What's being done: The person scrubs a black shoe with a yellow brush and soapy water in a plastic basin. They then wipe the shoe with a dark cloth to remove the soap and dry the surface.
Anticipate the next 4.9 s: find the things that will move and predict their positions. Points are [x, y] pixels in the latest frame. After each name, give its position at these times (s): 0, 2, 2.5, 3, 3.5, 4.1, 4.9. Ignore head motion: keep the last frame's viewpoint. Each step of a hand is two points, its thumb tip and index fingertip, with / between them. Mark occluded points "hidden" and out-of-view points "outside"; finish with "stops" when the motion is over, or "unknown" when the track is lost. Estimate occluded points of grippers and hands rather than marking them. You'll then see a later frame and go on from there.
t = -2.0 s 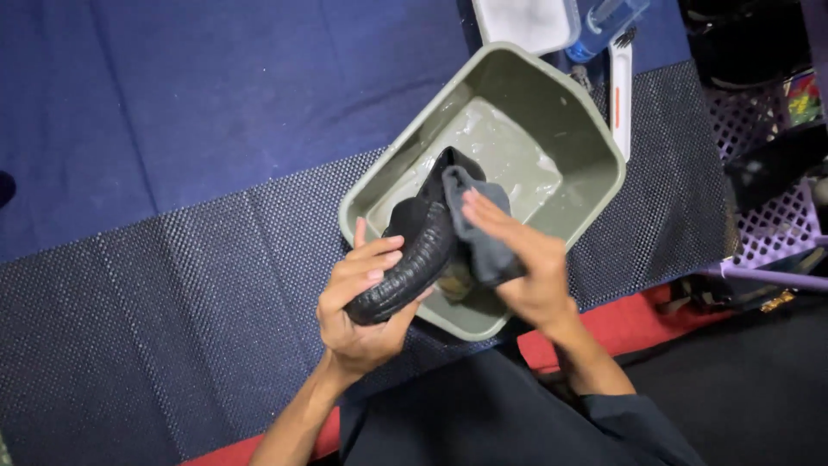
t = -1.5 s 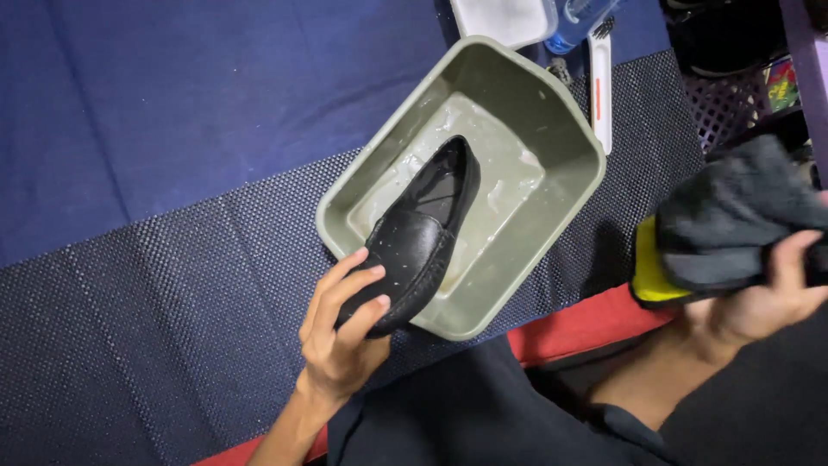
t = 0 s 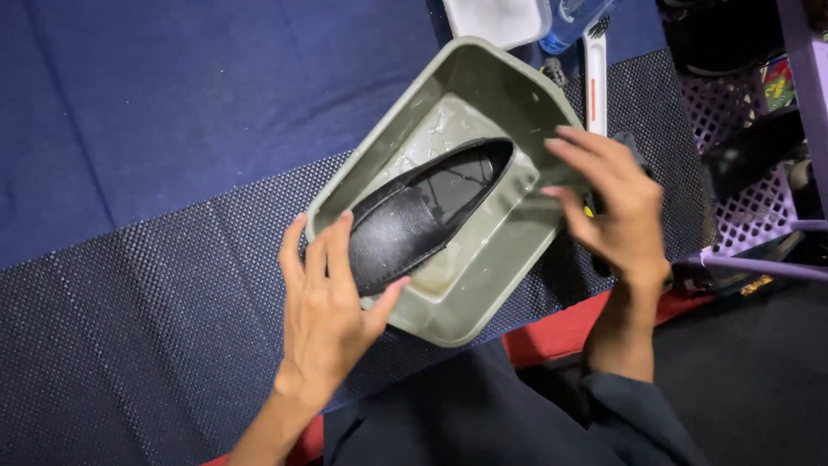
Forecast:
black leather shoe: [420, 217] [406, 225] [408, 228] [413, 231] [408, 227] [418, 218] [406, 209]
blue spray bottle: [573, 22] [528, 188] [520, 215] [538, 111] outside stops
yellow brush: [555, 74] [555, 74] [555, 74] [555, 74] [555, 74] [552, 110] [403, 199]
left hand: [407, 275]/[345, 215] [361, 262]/[357, 169] [364, 266]/[355, 172] [363, 265]/[358, 172] [359, 268]/[357, 177] [364, 264]/[349, 177] [399, 273]/[330, 219]
right hand: [547, 183]/[553, 144] [530, 193]/[489, 166] [536, 207]/[444, 179] unknown

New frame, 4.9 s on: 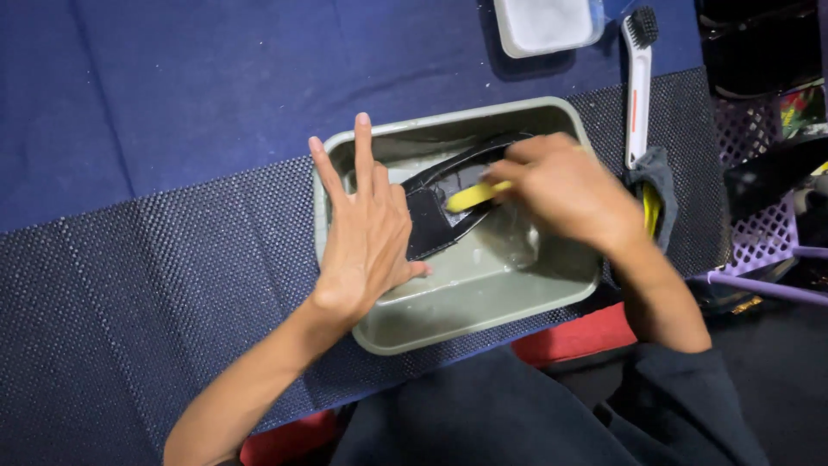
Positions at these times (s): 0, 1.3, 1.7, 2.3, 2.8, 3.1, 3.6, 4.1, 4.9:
yellow brush: [476, 195] [454, 184] [447, 220] [440, 220] [444, 203] [453, 202] [460, 212] [468, 231] [461, 226]
left hand: [432, 269]/[368, 208] [434, 268]/[366, 207] [387, 279]/[358, 214] [379, 280]/[357, 228] [374, 241]/[359, 230] [368, 222]/[353, 221] [388, 283]/[356, 210] [389, 285]/[359, 211] [380, 289]/[365, 205]
right hand: [498, 197]/[489, 183] [493, 198]/[477, 194] [442, 203]/[462, 217] [460, 214]/[459, 220] [500, 217]/[461, 200] [511, 215]/[478, 198] [518, 216]/[489, 202] [507, 228]/[491, 227] [503, 235]/[473, 214]

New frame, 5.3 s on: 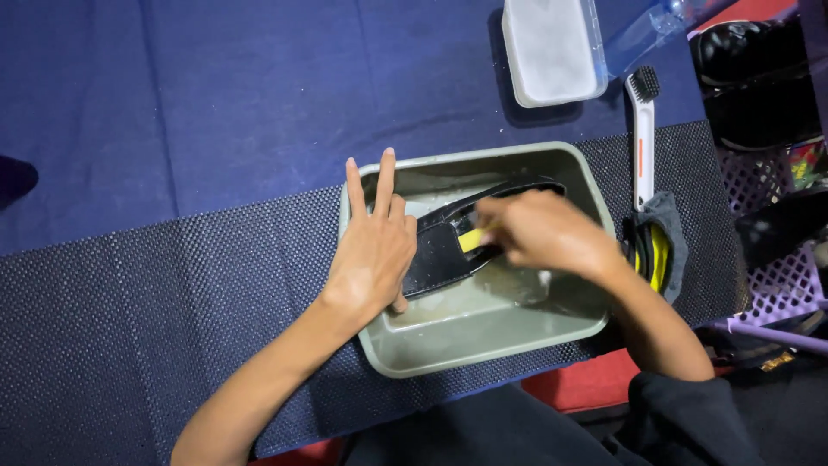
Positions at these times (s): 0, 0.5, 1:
left hand: [395, 313]/[384, 234] [397, 311]/[386, 235] [401, 284]/[386, 238]
right hand: [496, 247]/[485, 230] [472, 250]/[476, 243] [485, 245]/[478, 229]

